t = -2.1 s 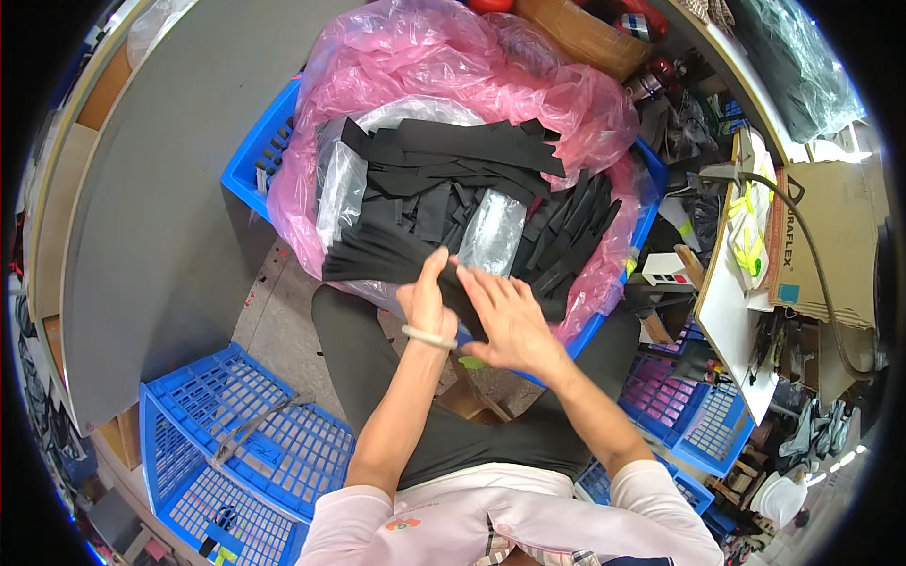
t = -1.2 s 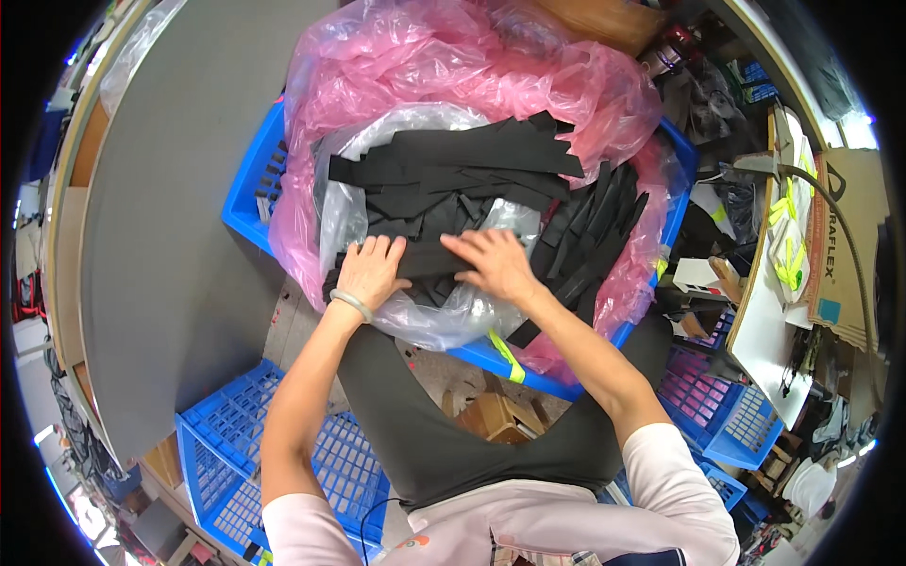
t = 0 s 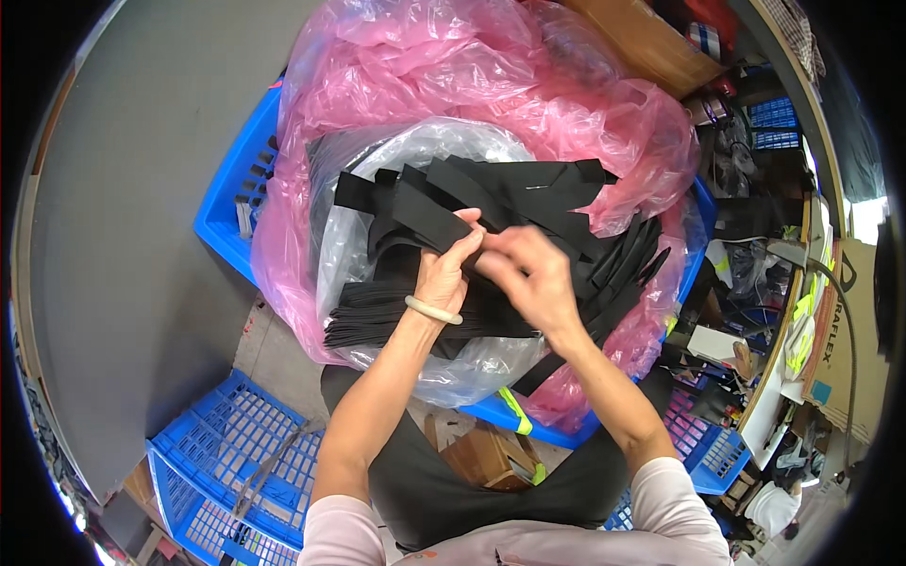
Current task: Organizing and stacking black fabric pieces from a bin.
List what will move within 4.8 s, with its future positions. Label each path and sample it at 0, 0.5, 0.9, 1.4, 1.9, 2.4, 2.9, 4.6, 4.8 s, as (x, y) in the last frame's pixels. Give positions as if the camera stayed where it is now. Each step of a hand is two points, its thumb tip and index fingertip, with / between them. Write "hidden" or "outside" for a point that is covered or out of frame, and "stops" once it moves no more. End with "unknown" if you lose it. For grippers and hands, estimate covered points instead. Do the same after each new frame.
fanned bundle of black fabric strips: (453, 233) (452, 234) (453, 238) (433, 254) (454, 226) (466, 231) (463, 232) (452, 240) (453, 234)
narrow black fabric strip: hidden (515, 256) (574, 269) (613, 291) hidden hidden hidden hidden hidden
black fabric strip: hidden hidden hidden hidden hidden hidden hidden (503, 278) (571, 281)
left hand: (479, 233)/(474, 216) (500, 242)/(496, 225) (478, 227)/(486, 218) (428, 208)/(447, 222) (479, 240)/(487, 209) (493, 255)/(502, 248) (495, 258)/(509, 238) (484, 230)/(482, 239) (482, 230)/(479, 238)
right hand: (493, 259)/(498, 237) (494, 199)/(486, 179) (567, 202)/(585, 189) (641, 233)/(645, 235) (503, 216)/(508, 204) (511, 209)/(504, 201) (480, 227)/(488, 216) (523, 209)/(538, 209) (607, 189)/(617, 189)

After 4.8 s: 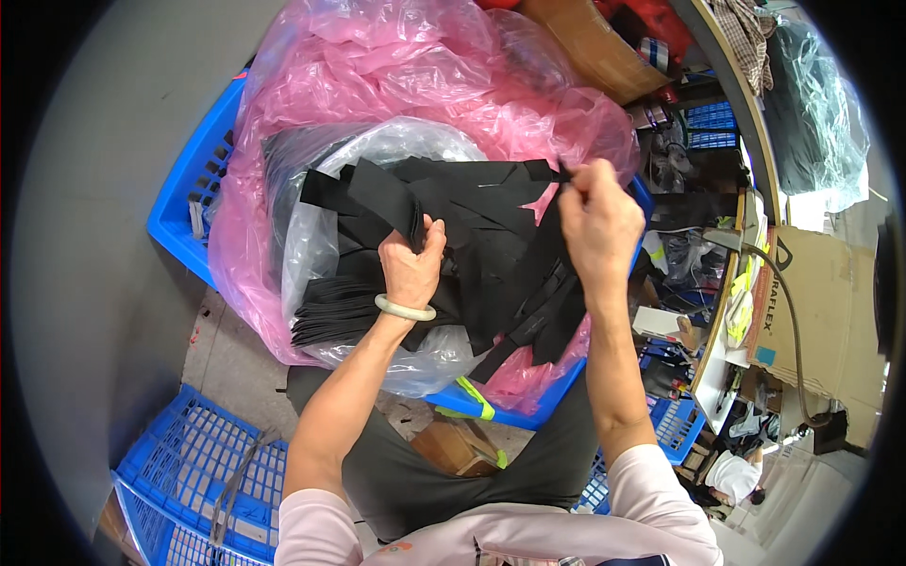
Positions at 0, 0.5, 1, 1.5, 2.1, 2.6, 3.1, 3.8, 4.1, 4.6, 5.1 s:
fanned bundle of black fabric strips: (413, 229) (431, 226) (432, 237) (437, 242) (437, 246) (439, 240) (446, 240) (410, 238) (412, 230) (405, 253) (449, 244)
left hand: (442, 225)/(438, 233) (456, 230)/(451, 228) (406, 199)/(444, 179) (395, 193)/(450, 177) (388, 200)/(443, 180) (410, 198)/(447, 181) (438, 211)/(458, 194) (390, 195)/(404, 196) (438, 218)/(435, 223) (388, 210)/(396, 234) (447, 217)/(455, 225)
right hand: (563, 187)/(573, 187) (453, 213)/(467, 214) (441, 238)/(469, 229) (456, 230)/(451, 216) (439, 229)/(443, 208) (444, 240)/(449, 214) (469, 231)/(475, 212) (495, 222)/(506, 204) (518, 163)/(526, 150) (831, 403)/(819, 375) (474, 242)/(490, 219)

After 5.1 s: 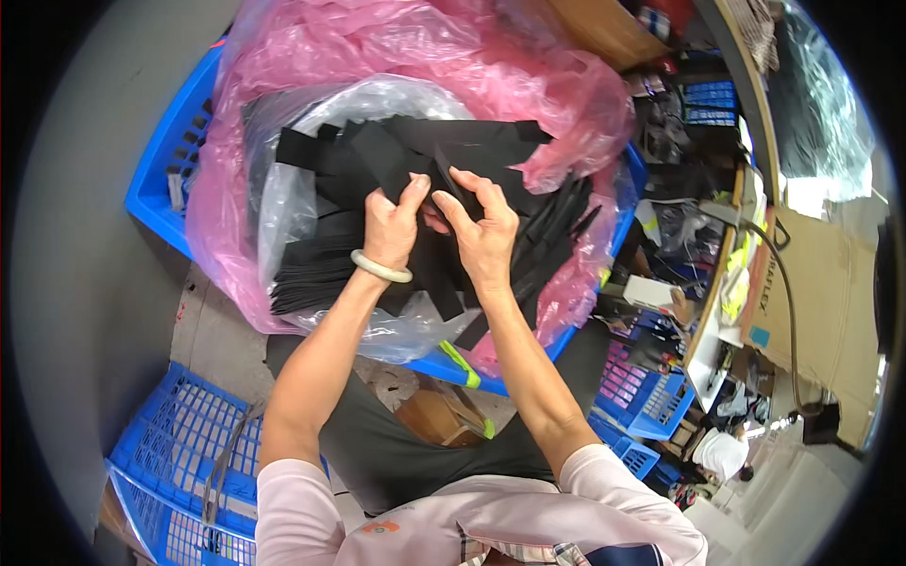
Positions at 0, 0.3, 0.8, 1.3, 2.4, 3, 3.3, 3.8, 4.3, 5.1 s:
fanned bundle of black fabric strips: (422, 205) (412, 194) (422, 215) (383, 239) (384, 227) (397, 229) (412, 232) (421, 231) (385, 278) (391, 275)
left hand: (419, 178)/(428, 186) (417, 175)/(432, 173) (467, 267)/(468, 243) (383, 191)/(384, 192) (382, 183)/(396, 177) (384, 192)/(402, 198) (430, 217)/(424, 204) (438, 233)/(449, 229) (361, 227)/(382, 242) (380, 222)/(401, 217)
right hand: (447, 202)/(464, 179) (445, 191)/(461, 163) (405, 213)/(420, 171) (412, 171)/(417, 160) (425, 160)/(428, 138) (391, 187)/(397, 190) (420, 178)/(417, 189) (437, 153)/(437, 129) (446, 144)/(451, 135) (435, 192)/(434, 178)

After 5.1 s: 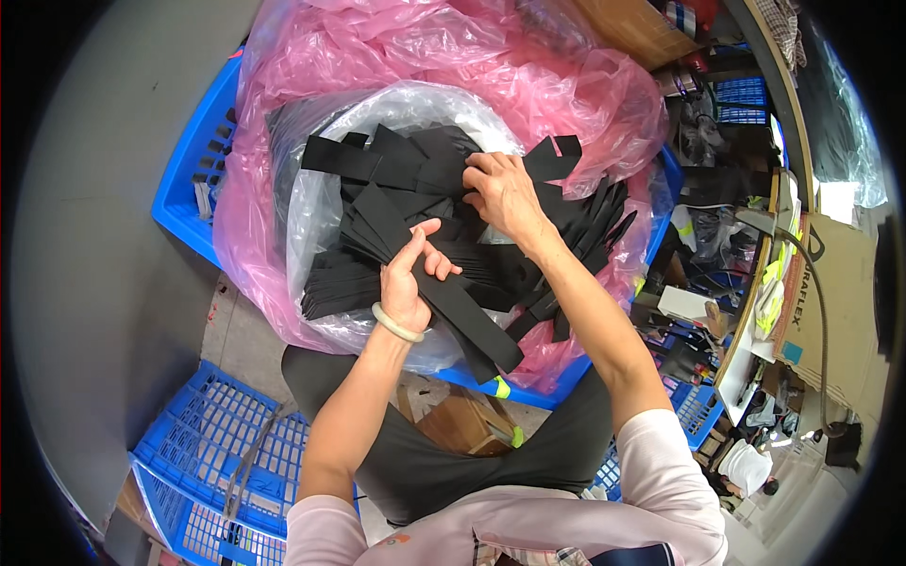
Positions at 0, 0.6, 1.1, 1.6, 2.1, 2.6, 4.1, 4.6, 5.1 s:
fanned bundle of black fabric strips: (429, 283) (435, 269) (461, 268) (441, 275) (438, 271) (439, 269) (438, 257) stops
left hand: (418, 229)/(440, 224) (449, 233)/(453, 222) (497, 281)/(479, 253) (441, 233)/(450, 244) (428, 221)/(442, 222) (425, 217)/(438, 212) (453, 235)/(458, 226) (448, 229)/(455, 224) (428, 214)/(431, 219)
right hand: (474, 198)/(474, 184) (500, 197)/(500, 162) (457, 234)/(470, 219) (452, 182)/(464, 154) (477, 183)/(489, 181) (468, 160)/(472, 151) (476, 235)/(473, 228) (475, 233)/(469, 232) (460, 227)/(473, 226)

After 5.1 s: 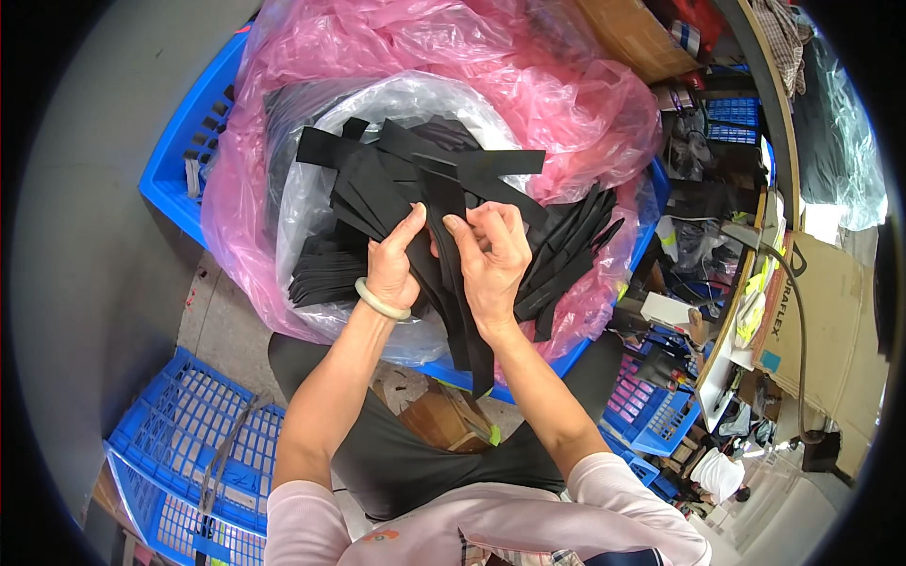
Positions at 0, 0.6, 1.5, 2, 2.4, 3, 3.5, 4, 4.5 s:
fanned bundle of black fabric strips: (429, 255) (432, 249) (447, 258) (476, 279) (491, 278) (587, 412) (572, 376) (560, 370) (542, 395)
left hand: (422, 207)/(424, 211) (428, 215)/(431, 208) (467, 234)/(463, 237) (500, 274)/(503, 259) (535, 239)/(525, 247) (608, 425)/(613, 373) (606, 364)/(613, 330) (595, 358)/(592, 336) (573, 386)/(572, 373)
right hand: (453, 221)/(466, 222) (456, 224)/(473, 233) (511, 267)/(512, 272) (578, 311)/(564, 335) (678, 458)/(656, 452) (636, 385)/(609, 376) (638, 393)/(639, 331) (562, 417)/(555, 396) (549, 430)/(530, 408)

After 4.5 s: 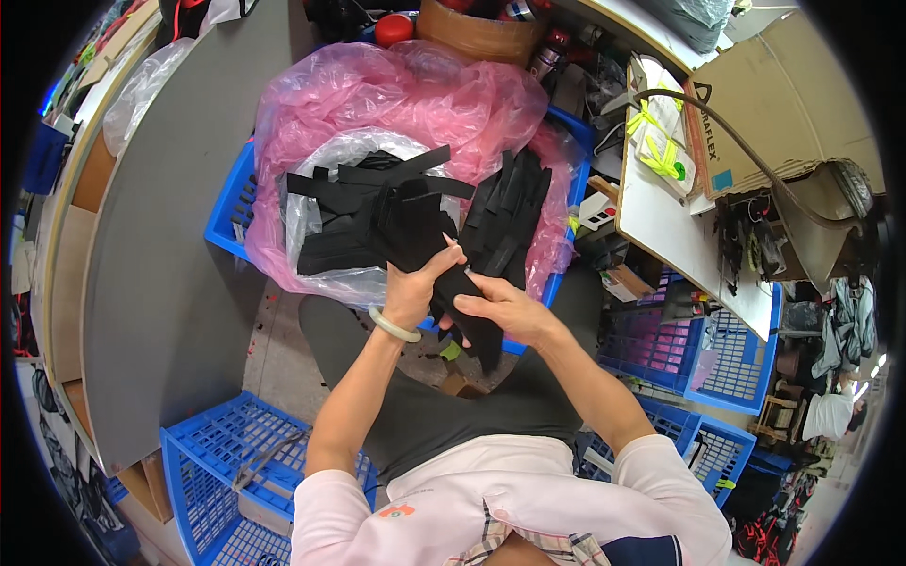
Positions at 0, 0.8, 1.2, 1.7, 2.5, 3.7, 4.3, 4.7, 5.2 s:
fanned bundle of black fabric strips: (439, 269) (424, 300) (371, 293) (371, 255) (357, 263) (366, 263) (373, 267) (367, 268) (385, 264)
long black fabric strip: (385, 173) (385, 173) (385, 173) (385, 173) (385, 173) (385, 173) (385, 173) (383, 187) (401, 226)
long black fabric strip: (411, 180) (411, 180) (411, 180) (387, 214) hidden hidden hidden hidden hidden
left hand: (457, 253)/(455, 245) (414, 262)/(416, 261) (347, 255)/(354, 264) (364, 219)/(363, 226) (335, 233)/(336, 234) (351, 228)/(354, 227) (370, 236)/(375, 238) (349, 233)/(359, 237) (382, 243)/(384, 237)
right hand: (461, 303)/(452, 297) (449, 316)/(422, 290) (411, 217)/(413, 206) (416, 220)/(392, 204) (362, 212)/(362, 197) (424, 292)/(419, 281) (374, 200)/(376, 186) (348, 209)/(345, 193) (394, 233)/(394, 225)

